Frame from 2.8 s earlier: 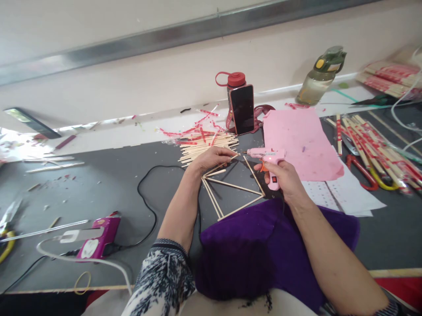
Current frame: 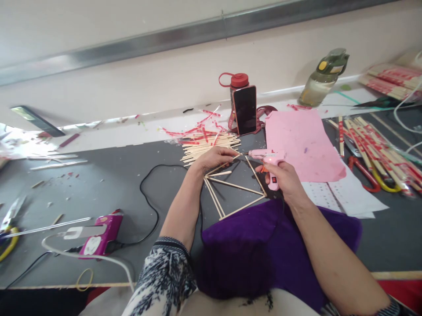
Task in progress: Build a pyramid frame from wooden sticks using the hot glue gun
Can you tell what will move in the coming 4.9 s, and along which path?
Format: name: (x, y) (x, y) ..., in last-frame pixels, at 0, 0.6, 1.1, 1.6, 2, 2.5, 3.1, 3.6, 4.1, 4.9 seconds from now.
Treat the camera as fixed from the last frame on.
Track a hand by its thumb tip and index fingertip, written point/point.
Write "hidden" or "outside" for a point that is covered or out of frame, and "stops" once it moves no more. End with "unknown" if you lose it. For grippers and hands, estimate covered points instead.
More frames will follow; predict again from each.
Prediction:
right hand: (263, 164)/(258, 168) (263, 164)/(258, 169) (262, 165)/(258, 169) (263, 166)/(258, 169) (264, 165)/(258, 169) (263, 165)/(258, 169) (264, 165)/(258, 169) (264, 161)/(260, 169) (265, 160)/(264, 173) (263, 161)/(264, 176)

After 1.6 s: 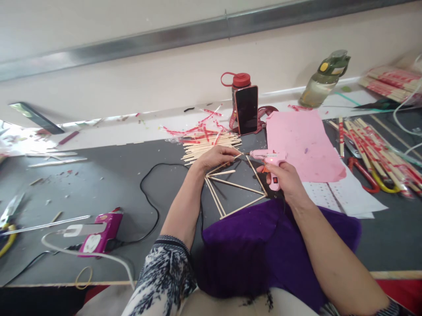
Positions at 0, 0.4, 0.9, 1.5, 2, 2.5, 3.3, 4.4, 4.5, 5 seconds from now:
right hand: (264, 165)/(259, 169) (265, 164)/(259, 169) (264, 165)/(259, 169) (265, 164)/(259, 168) (265, 161)/(261, 169) (266, 159)/(265, 172) (264, 161)/(265, 176) (266, 159)/(261, 168) (266, 159)/(263, 172) (266, 159)/(262, 173)

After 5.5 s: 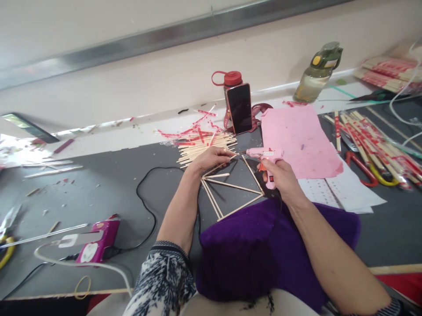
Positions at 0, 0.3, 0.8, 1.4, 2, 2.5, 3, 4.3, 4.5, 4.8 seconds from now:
right hand: (261, 159)/(259, 167) (262, 158)/(260, 166) (262, 157)/(260, 167) (262, 157)/(259, 166) (261, 159)/(258, 169) (261, 158)/(258, 168) (261, 159)/(261, 172) (260, 161)/(264, 176) (261, 159)/(259, 173) (262, 158)/(258, 167)

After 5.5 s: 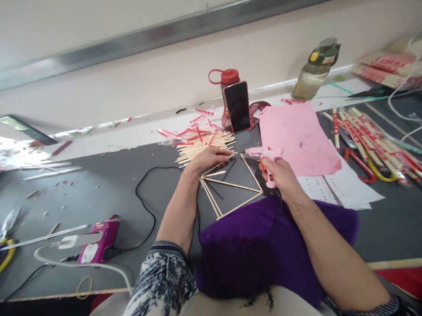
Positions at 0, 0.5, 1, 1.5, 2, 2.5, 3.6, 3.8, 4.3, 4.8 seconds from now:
pink hot glue gun: (264, 156) (263, 156) (263, 156) (264, 156) (263, 157) (264, 157) (268, 155) (270, 156) (270, 165) (271, 189)
wooden stick: (214, 174) (214, 174) (215, 174) (213, 175) (214, 175) (214, 175) (222, 176) (221, 164) (222, 164) (225, 165)
right hand: (260, 158)/(260, 168) (258, 162)/(261, 169) (259, 162)/(263, 171) (261, 159)/(258, 165) (259, 161)/(259, 167) (260, 160)/(260, 167) (264, 155)/(261, 163) (265, 157)/(266, 167) (273, 167)/(273, 170) (244, 162)/(242, 151)

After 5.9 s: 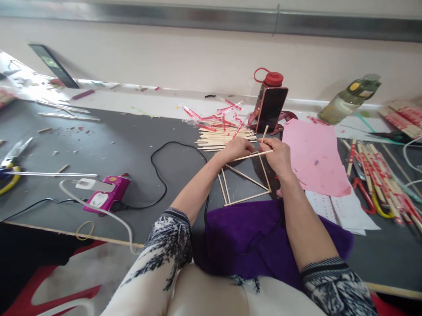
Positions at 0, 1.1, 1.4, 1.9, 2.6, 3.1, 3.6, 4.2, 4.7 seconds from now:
wooden stick: (251, 156) (253, 157) (255, 158) (253, 159) (266, 155) (231, 157) (233, 156) (237, 153) (240, 154)
wooden stick: (264, 135) (268, 136) (269, 137) (268, 137) (267, 135) (260, 141) stops
left hand: (253, 154)/(254, 154) (250, 151)/(256, 151) (249, 151)/(256, 150) (249, 153)/(256, 152) (265, 159)/(272, 150) (260, 144)/(264, 143) (259, 136)/(265, 132) (263, 135)/(267, 131) (264, 136)/(270, 133)
right hand: (262, 144)/(257, 140) (263, 143)/(258, 140) (264, 144)/(260, 141) (264, 144)/(260, 143) (263, 147)/(258, 147) (259, 147)/(254, 148) stops

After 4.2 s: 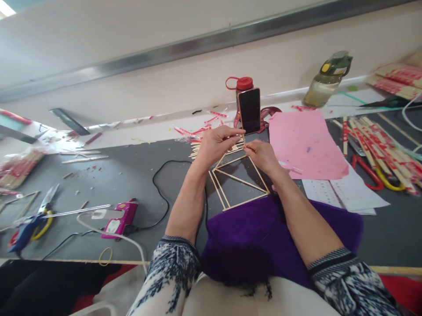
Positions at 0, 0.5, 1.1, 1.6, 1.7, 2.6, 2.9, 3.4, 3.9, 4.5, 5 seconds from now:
right hand: (245, 149)/(243, 151) (245, 149)/(242, 151) (245, 148)/(243, 151) (246, 148)/(244, 151) (246, 148)/(245, 151) (247, 149)/(244, 150) (247, 149)/(244, 150) (247, 148)/(244, 150) (249, 144)/(244, 141) stops

